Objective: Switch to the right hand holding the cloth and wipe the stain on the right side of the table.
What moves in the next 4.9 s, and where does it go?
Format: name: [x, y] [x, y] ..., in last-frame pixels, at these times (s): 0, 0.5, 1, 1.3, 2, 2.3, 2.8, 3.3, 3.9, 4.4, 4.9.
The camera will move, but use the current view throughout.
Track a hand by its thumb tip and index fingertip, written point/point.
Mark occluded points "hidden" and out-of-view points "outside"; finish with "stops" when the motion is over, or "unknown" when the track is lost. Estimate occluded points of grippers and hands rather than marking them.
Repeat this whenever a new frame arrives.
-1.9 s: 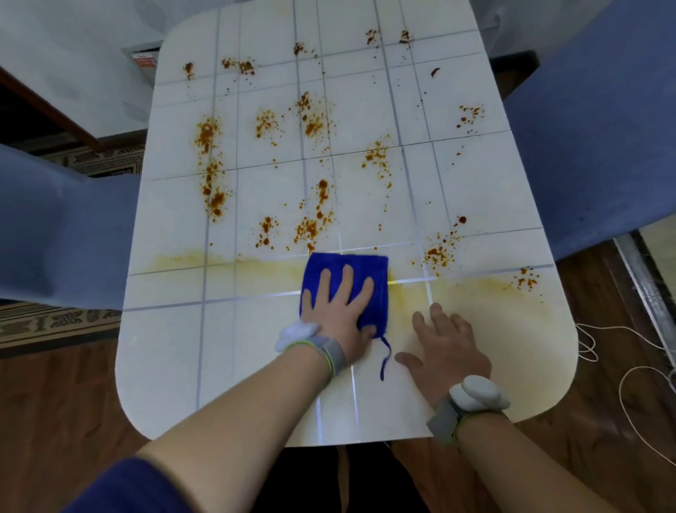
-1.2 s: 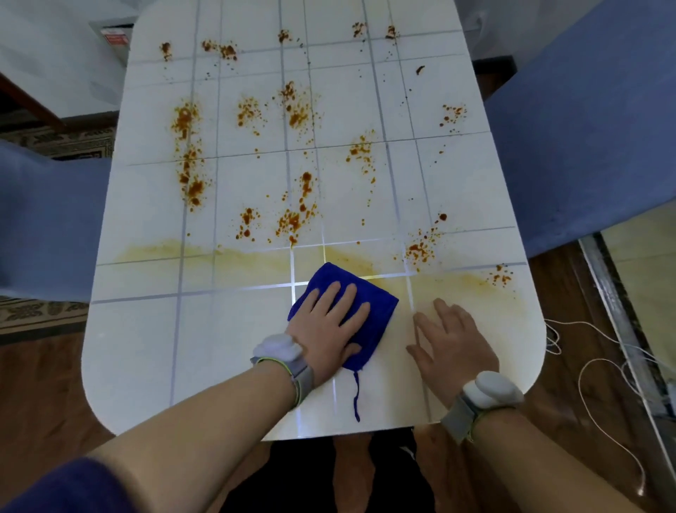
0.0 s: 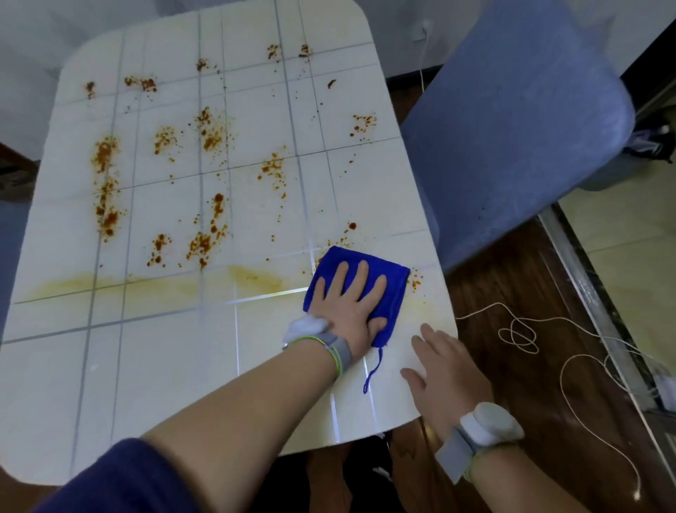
blue cleaning cloth: [357, 295] [399, 305] [377, 302] [373, 341] [375, 333] [411, 252] [397, 298] [407, 291] [397, 296] [324, 294] [289, 324]
left hand: [382, 315]/[383, 273] [405, 340]/[420, 306] [382, 328]/[401, 295] [382, 380]/[392, 341] [373, 289]/[378, 285] [386, 269]/[388, 267] [400, 325]/[420, 295] [414, 320]/[431, 291] [401, 322]/[426, 291] [338, 318]/[345, 279] [285, 351]/[302, 321]
right hand: [404, 369]/[411, 339] [410, 390]/[417, 367] [409, 386]/[419, 360] [412, 397]/[414, 376] [403, 360]/[410, 333] [416, 374]/[422, 359] [405, 382]/[422, 370] [405, 378]/[424, 355] [411, 385]/[426, 360] [399, 360]/[414, 347] [325, 346]/[337, 338]

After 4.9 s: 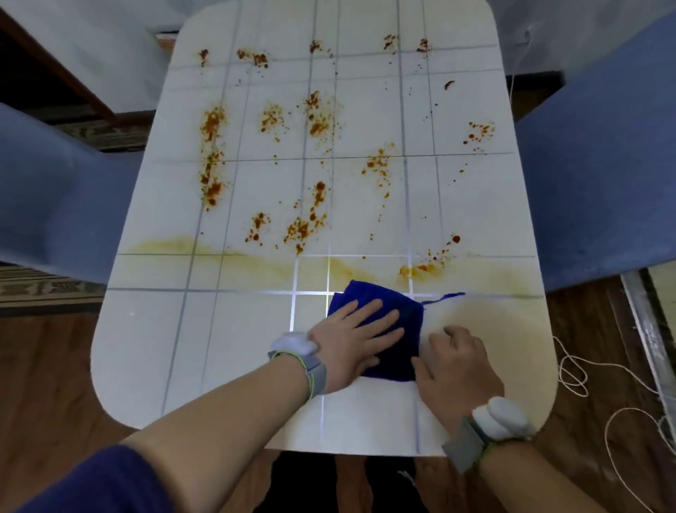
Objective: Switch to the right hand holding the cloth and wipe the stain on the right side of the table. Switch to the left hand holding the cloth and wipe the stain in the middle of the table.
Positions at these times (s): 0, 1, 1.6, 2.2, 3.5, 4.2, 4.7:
blue cleaning cloth: [376, 329] [206, 297] [152, 299] [173, 319] [172, 337] [149, 262] [160, 265]
left hand: [370, 355]/[388, 328] [215, 316]/[221, 280] [164, 311]/[162, 275] [187, 339]/[195, 300] [160, 324]/[157, 315] [140, 299]/[142, 274] [136, 331]/[106, 271]
right hand: [418, 360]/[430, 354] [255, 349]/[263, 325] [204, 331]/[205, 300] [207, 329]/[210, 308] [207, 338]/[209, 317] [193, 328]/[214, 313] [141, 288]/[137, 258]

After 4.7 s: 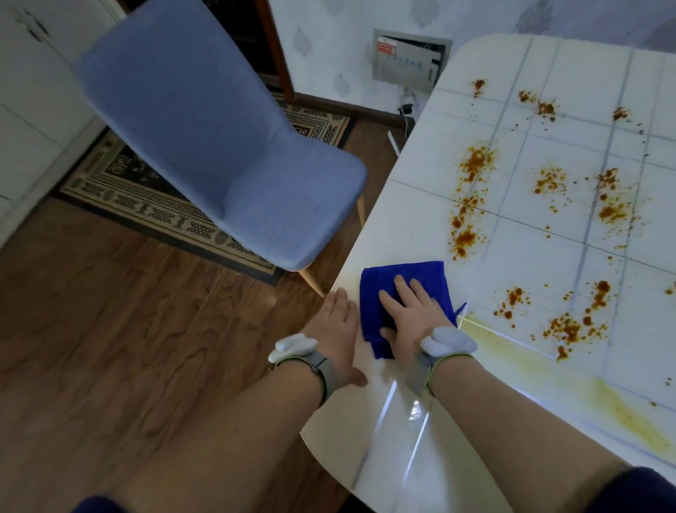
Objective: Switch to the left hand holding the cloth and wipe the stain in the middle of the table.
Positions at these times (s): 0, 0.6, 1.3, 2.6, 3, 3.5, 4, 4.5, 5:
blue cleaning cloth: [406, 307] [436, 267] [398, 319] [487, 345] [485, 343] [493, 360] [574, 374] outside outside
left hand: [367, 370]/[352, 291] [365, 366]/[347, 286] [363, 373]/[347, 290] [427, 402]/[435, 317] [425, 399]/[437, 316] [424, 401]/[436, 317] [507, 420]/[507, 348] [541, 446]/[550, 367] [538, 446]/[546, 363]
right hand: [381, 324]/[378, 287] [410, 278]/[416, 249] [385, 345]/[376, 308] [466, 370]/[460, 332] [458, 367]/[455, 332] [466, 382]/[465, 342] [552, 397]/[550, 355] [647, 409]/[654, 371] [662, 404]/outside

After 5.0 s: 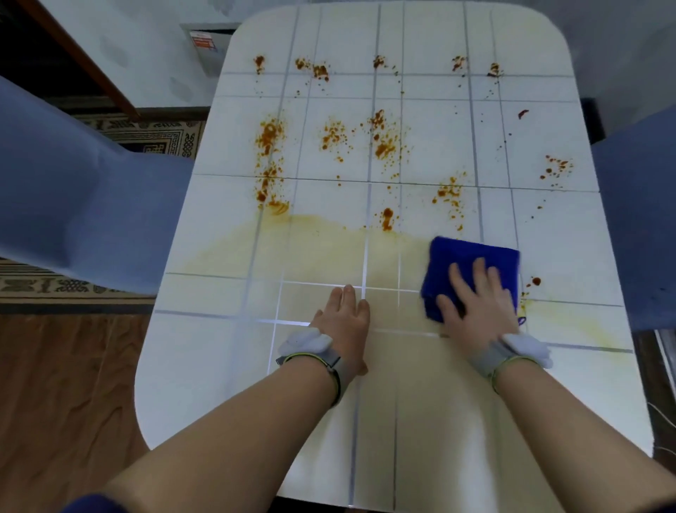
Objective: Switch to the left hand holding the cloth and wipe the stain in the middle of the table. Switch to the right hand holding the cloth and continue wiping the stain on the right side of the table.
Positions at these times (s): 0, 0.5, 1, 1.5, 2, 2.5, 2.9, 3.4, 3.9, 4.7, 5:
blue cleaning cloth: [471, 281] [510, 302] [556, 309] [555, 300] [545, 305] [577, 314] [607, 320] [535, 353] [574, 335] [592, 318] [581, 321]
left hand: [365, 366]/[361, 294] [390, 361]/[385, 300] [489, 375]/[459, 313] [487, 376]/[458, 309] [483, 375]/[455, 308] [486, 377]/[456, 310] [487, 376]/[459, 311] [472, 341]/[472, 324] [542, 307]/[539, 301] [505, 335]/[498, 327] [553, 345]/[536, 343]
right hand: [442, 294]/[453, 264] [477, 313]/[489, 282] [524, 324]/[524, 293] [529, 321]/[522, 286] [518, 326]/[514, 293] [545, 333]/[545, 300] [588, 340]/[585, 312] [574, 328]/[567, 299] [606, 307]/[618, 307] [543, 343]/[544, 340] [602, 340]/[621, 332]

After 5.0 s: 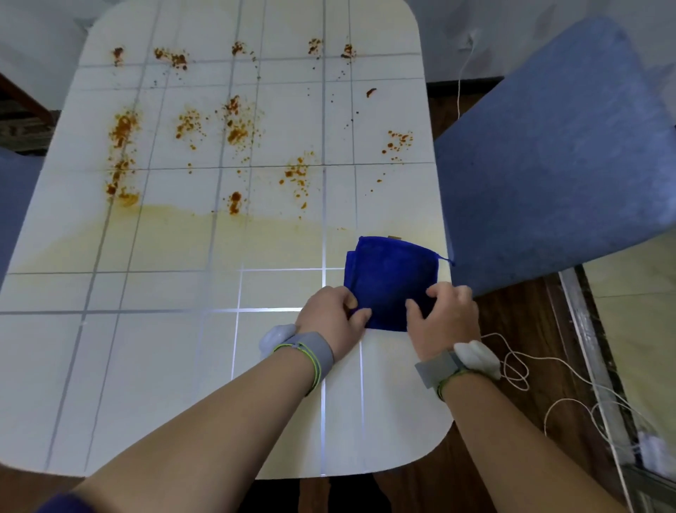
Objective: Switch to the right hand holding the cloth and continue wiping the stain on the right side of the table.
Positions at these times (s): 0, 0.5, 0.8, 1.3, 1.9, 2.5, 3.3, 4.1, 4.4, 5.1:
blue cleaning cloth: [392, 283] [395, 296] [396, 298] [377, 268] [350, 277] [373, 274] [227, 280] [102, 264] [53, 267] [70, 223]
left hand: [365, 308]/[353, 308] [354, 322]/[347, 324] [333, 314]/[322, 299] [327, 325]/[299, 262] [325, 323]/[298, 259] [288, 343]/[260, 281] [163, 325]/[161, 274] [42, 325]/[22, 270] [33, 336]/outside [20, 344]/outside
right hand: [410, 299]/[428, 290] [424, 322]/[434, 320] [380, 323]/[379, 293] [343, 292]/[346, 270] [331, 311]/[321, 283] [345, 302]/[345, 275] [201, 310]/[197, 281] [82, 300]/[75, 281] [33, 300]/[12, 271] [62, 249]/[41, 227]

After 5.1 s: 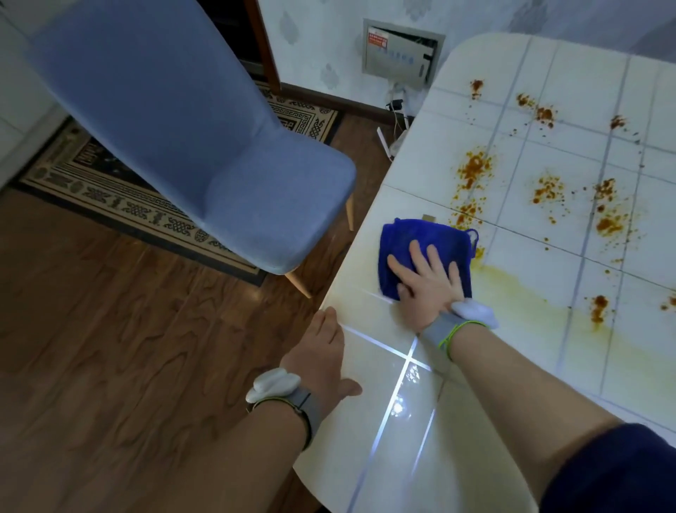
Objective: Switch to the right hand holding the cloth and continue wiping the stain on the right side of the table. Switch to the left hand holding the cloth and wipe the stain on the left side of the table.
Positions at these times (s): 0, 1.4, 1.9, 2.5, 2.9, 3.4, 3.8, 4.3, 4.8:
blue cleaning cloth: [426, 261] [468, 247] [436, 291] [465, 269] [468, 270] [454, 260] [453, 265] [429, 239] [467, 274]
left hand: [365, 376]/[339, 305] [457, 258]/[462, 246] [432, 318]/[448, 290] [474, 295]/[491, 265] [473, 299]/[494, 269] [450, 283]/[474, 251] [450, 288]/[471, 255] [442, 266]/[448, 231] [475, 302]/[491, 269]
right hand: [404, 282]/[393, 251] [478, 347]/[482, 344] [478, 347]/[467, 321] [477, 347]/[474, 328] [476, 345]/[472, 327] [478, 344]/[475, 324] [475, 345]/[473, 324] [484, 346]/[478, 321] [477, 371]/[475, 345]

